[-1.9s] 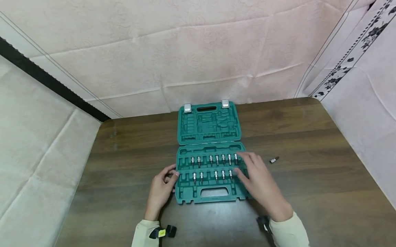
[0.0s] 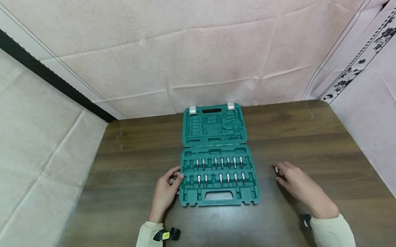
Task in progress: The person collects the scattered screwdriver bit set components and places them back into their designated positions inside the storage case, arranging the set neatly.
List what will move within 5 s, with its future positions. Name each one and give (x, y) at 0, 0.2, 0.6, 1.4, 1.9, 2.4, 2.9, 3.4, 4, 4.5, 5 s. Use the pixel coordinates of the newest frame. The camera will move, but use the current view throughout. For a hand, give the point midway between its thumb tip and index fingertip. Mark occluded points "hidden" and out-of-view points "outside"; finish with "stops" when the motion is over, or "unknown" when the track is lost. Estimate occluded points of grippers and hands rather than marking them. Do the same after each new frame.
silver socket with black screwdriver bit: (276, 169) (276, 169) (276, 169) (271, 171) (249, 169) (222, 169) (199, 172) (188, 176) (184, 181) stops
right hand: (273, 173) (273, 173) (273, 172) (267, 172) (246, 171) (219, 171) (197, 173) (185, 176) (180, 181) stops

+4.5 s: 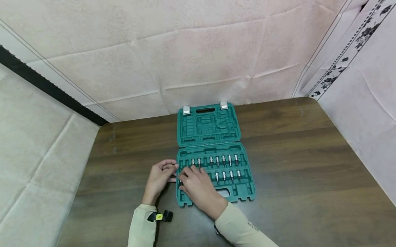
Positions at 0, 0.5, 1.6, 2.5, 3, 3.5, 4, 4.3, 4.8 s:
left hand: (176, 164) (176, 164) (177, 164) (177, 164) (177, 164) (177, 164) (177, 157) (178, 156) (174, 149)
right hand: (176, 183) (177, 183) (178, 184) (179, 184) (178, 184) (199, 175) (234, 151) (242, 149) (244, 142)

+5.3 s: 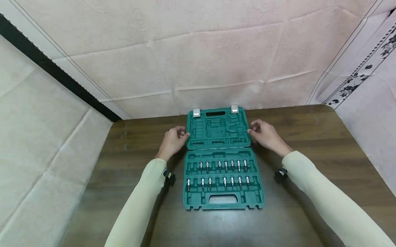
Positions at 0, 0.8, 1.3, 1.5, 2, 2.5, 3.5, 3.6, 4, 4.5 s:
right hand: (249, 127) (244, 122) (244, 122) (244, 122) (246, 118) (247, 116) (250, 114) (250, 115) (250, 115) (253, 115)

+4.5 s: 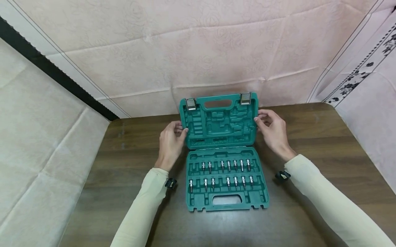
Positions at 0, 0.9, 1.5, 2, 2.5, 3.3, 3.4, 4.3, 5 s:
green plastic tool case: (223, 152) (227, 148) (228, 152) (228, 155) (229, 158) (230, 162) (230, 162) (232, 157) (232, 158)
left hand: (184, 126) (186, 127) (188, 131) (186, 132) (185, 137) (187, 150) (187, 152) (193, 163) (195, 171)
right hand: (255, 114) (262, 117) (267, 126) (267, 129) (269, 134) (272, 147) (272, 149) (266, 163) (266, 171)

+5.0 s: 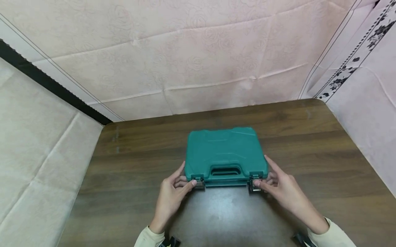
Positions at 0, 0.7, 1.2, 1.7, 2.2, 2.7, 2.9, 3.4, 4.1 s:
left hand: (190, 171) (192, 177) (202, 175) (207, 180) (205, 178) (199, 173) (198, 173) (202, 177) (204, 176)
right hand: (259, 168) (258, 173) (251, 173) (248, 176) stops

